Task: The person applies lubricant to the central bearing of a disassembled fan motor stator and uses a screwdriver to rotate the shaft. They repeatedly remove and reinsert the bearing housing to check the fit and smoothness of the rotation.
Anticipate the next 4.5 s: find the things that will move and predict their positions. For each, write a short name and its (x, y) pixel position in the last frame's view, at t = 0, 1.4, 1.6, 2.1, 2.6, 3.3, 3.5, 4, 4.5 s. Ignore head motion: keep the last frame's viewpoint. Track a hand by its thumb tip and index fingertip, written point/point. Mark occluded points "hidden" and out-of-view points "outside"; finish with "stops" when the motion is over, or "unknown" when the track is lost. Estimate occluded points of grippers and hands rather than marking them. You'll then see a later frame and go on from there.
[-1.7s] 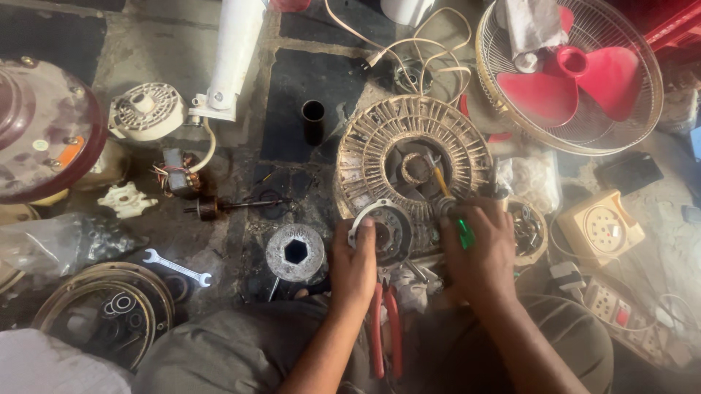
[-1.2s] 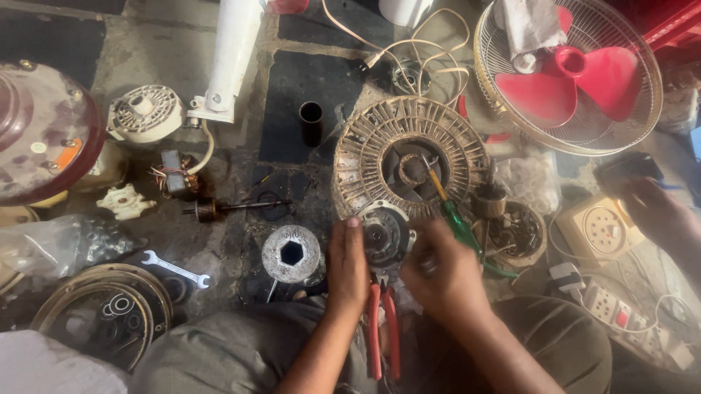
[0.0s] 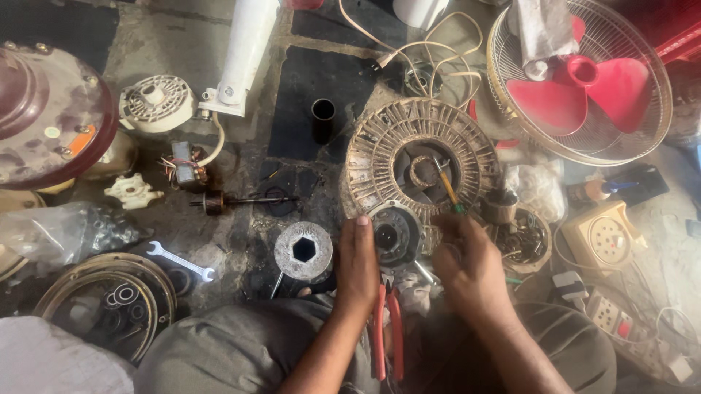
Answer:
small metal bearing retainer ring: hidden (427, 239) (443, 227) (431, 249) (398, 240) (397, 239) (390, 232) (401, 232) (402, 232)
left hand: (360, 219)/(374, 223) (358, 218)/(375, 226) (358, 218)/(374, 221) (360, 218)/(374, 230) (358, 216)/(373, 225) (359, 215)/(375, 225) (358, 216)/(373, 221) (384, 242)/(384, 216) (384, 239)/(388, 220)
right hand: (443, 247)/(438, 219) (418, 246)/(423, 220) (464, 228)/(449, 212) (409, 253)/(421, 235) (382, 246)/(395, 229) (383, 244)/(394, 228) (379, 245)/(393, 218) (390, 246)/(407, 219) (399, 251)/(404, 232)

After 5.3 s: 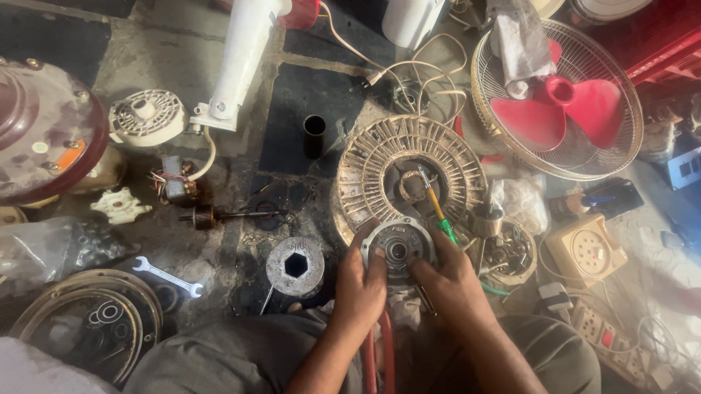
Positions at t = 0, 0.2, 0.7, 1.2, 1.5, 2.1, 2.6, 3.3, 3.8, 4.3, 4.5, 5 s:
round gray metal bearing housing: (398, 252) (398, 250) (403, 254) (400, 255) (403, 255) (407, 262) (413, 278) (410, 284) (416, 288) (411, 283) (409, 281) (414, 287)
small metal bearing retainer ring: (398, 252) (398, 250) (400, 254) (399, 254) (402, 255) (405, 261) (413, 277) (410, 283) (413, 288) (410, 285) (407, 281) (411, 286)
left hand: (380, 251)/(381, 220) (381, 250)/(380, 219) (385, 261)/(383, 222) (382, 261)/(383, 225) (385, 262)/(380, 223) (391, 272)/(391, 228) (398, 285)/(408, 262) (392, 293)/(398, 251) (395, 298)/(398, 246) (390, 293)/(393, 245) (387, 287)/(392, 247) (392, 288)/(398, 253)
right hand: (413, 261)/(414, 238) (411, 256)/(411, 239) (406, 253)/(413, 236) (409, 250)/(409, 234) (405, 257)/(421, 229) (409, 259)/(421, 237) (424, 276)/(431, 246) (425, 293)/(428, 251) (416, 288)/(421, 259) (412, 282)/(417, 259) (416, 279)/(420, 258) (418, 280)/(421, 264)

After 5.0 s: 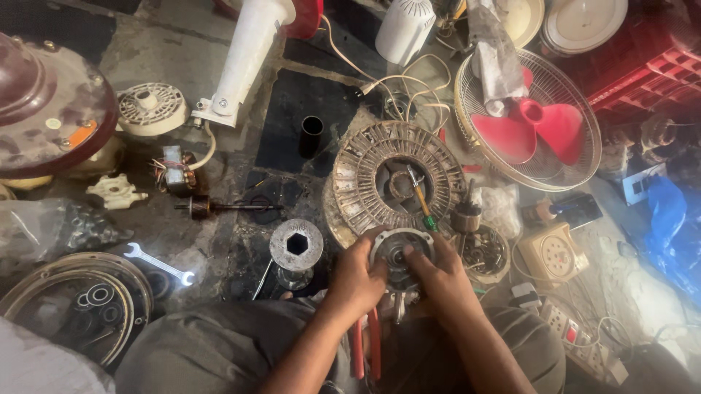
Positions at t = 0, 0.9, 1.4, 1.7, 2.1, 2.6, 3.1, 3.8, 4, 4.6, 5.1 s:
round gray metal bearing housing: (402, 258) (400, 264) (400, 264) (398, 260) (394, 262) (391, 262) (392, 264) (389, 260) (386, 257) (388, 253) (405, 256)
screwdriver with green handle and yellow shaft: (428, 217) (428, 217) (428, 217) (428, 217) (428, 217) (428, 217) (428, 217) (428, 217) (426, 219) (437, 229) (409, 233)
small metal bearing retainer ring: (400, 257) (399, 263) (398, 262) (397, 258) (392, 260) (391, 261) (393, 264) (388, 258) (383, 254) (385, 251) (403, 255)
left hand: (383, 259)/(389, 229) (381, 262)/(390, 240) (385, 262)/(393, 240) (395, 255)/(392, 240) (391, 256)/(392, 244) (387, 261)/(392, 253) (385, 262)/(391, 254) (383, 255)/(389, 245) (380, 251)/(380, 241) (382, 246)/(365, 233) (400, 249)/(392, 232)
right hand: (406, 250)/(408, 239) (403, 255)/(400, 254) (405, 254)/(405, 246) (403, 249)/(409, 235) (398, 252)/(397, 245) (403, 259)/(398, 254) (405, 277)/(397, 264) (411, 270)/(408, 253) (436, 242)/(434, 225) (458, 243)/(468, 227) (413, 251)/(423, 235)

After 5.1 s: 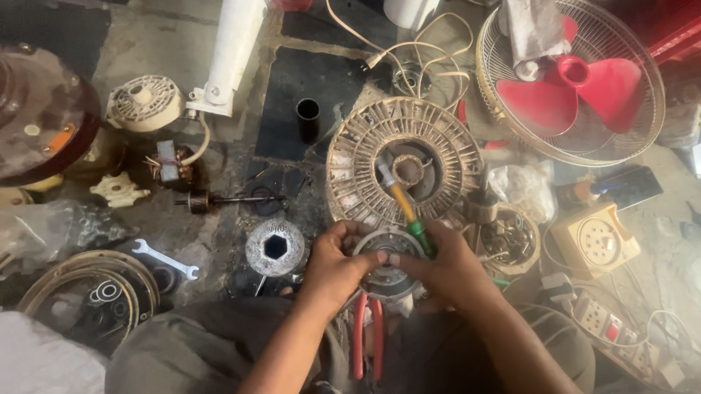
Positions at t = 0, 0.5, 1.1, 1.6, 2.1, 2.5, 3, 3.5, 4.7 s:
round gray metal bearing housing: (389, 263) (389, 264) (373, 263) (367, 255) (425, 203) (435, 181) (424, 170) (418, 167) (439, 177)
screwdriver with green handle and yellow shaft: (414, 224) (424, 233) (460, 255) (509, 224) (622, 311) (606, 275) (583, 220) (481, 175) hidden
small metal bearing retainer ring: (387, 262) (389, 263) (373, 258) (367, 252) (424, 202) (433, 179) (422, 171) (414, 165) hidden
left hand: (382, 255)/(375, 235) (387, 256)/(381, 245) (371, 255)/(357, 242) (368, 250)/(359, 234) (432, 198)/(401, 159) (449, 176)/(419, 139) (429, 170)/(405, 143) (420, 164)/(402, 140) (441, 170)/(452, 145)
right hand: (396, 259)/(412, 237) (402, 262)/(416, 249) (474, 275)/(459, 250) (471, 236)/(494, 210) (580, 310)/(599, 303) (566, 312)/(573, 301) (571, 242)/(565, 214) (494, 181)/(475, 173) (476, 181)/(480, 172)

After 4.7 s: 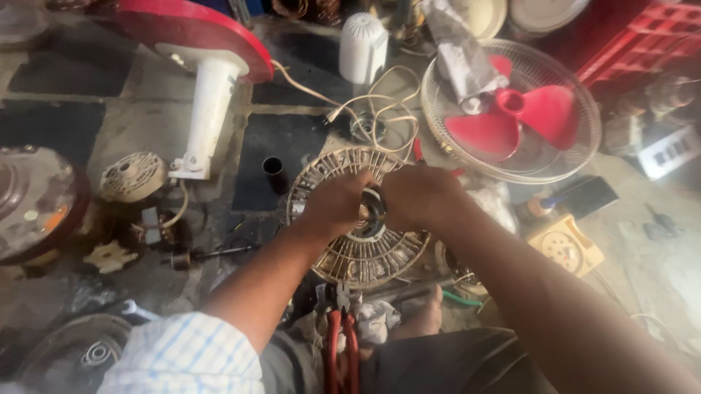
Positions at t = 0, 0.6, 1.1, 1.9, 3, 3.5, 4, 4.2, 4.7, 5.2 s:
round gray metal bearing housing: (369, 217) (343, 204) (358, 206) (358, 205) (349, 200) (342, 194) (335, 187) (333, 207) (327, 190) (356, 203)
screwdriver with green handle and yellow shaft: hidden (373, 208) (393, 210) (381, 195) (352, 169) (404, 156) (464, 141) (448, 181) (401, 259) (417, 207)
small metal bearing retainer ring: hidden (340, 207) (354, 206) (353, 205) (347, 199) hidden hidden hidden (325, 189) (352, 204)
left hand: (370, 210)/(376, 187) (340, 206)/(344, 195) (352, 216)/(353, 201) (353, 218)/(349, 183) (343, 211)/(346, 179) unknown
right hand: (392, 218)/(398, 208) (381, 215)/(375, 209) (399, 215)/(391, 209) (394, 201)/(385, 195) (362, 169)/(358, 171) (334, 175)/(345, 165) (443, 155)/(450, 137) (424, 180)/(438, 176) (389, 236)/(383, 243) (399, 209)/(405, 197)

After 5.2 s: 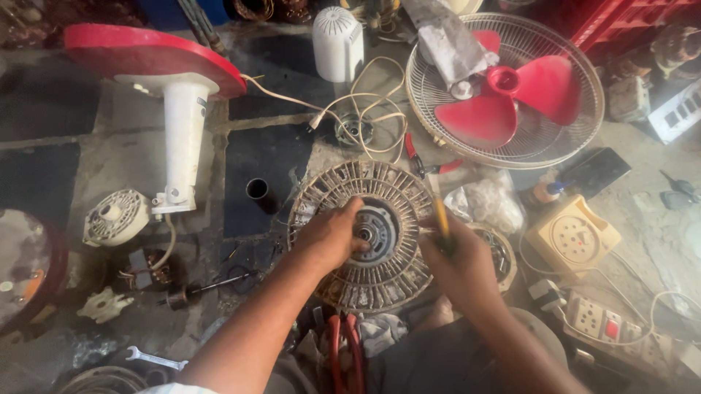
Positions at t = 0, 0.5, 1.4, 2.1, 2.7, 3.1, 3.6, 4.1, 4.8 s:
round gray metal bearing housing: (369, 233) (372, 232) (372, 234) (371, 233) (371, 233) (371, 230) (366, 228) (396, 256) (396, 256)
screwdriver with green handle and yellow shaft: (446, 235) (418, 226) (410, 242) (417, 233) (417, 227) (414, 227) (432, 215) (437, 239) (438, 237)
small metal bearing retainer ring: (365, 234) (367, 232) (368, 233) (366, 232) (366, 231) (366, 230) (362, 229) (390, 249) hidden
left hand: (365, 243)/(357, 207) (370, 245)/(364, 207) (372, 239)/(362, 214) (369, 239)/(360, 212) (370, 239)/(351, 210) (370, 237)/(353, 206) (367, 234)/(349, 206) (395, 258)/(376, 224) (391, 252)/(378, 232)
right hand: (425, 241)/(429, 224) (431, 245)/(416, 223) (418, 251)/(405, 241) (422, 241)/(410, 230) (425, 238)/(413, 224) (420, 232)/(406, 224) (421, 236)/(426, 217) (411, 254)/(417, 237) (410, 246)/(422, 239)

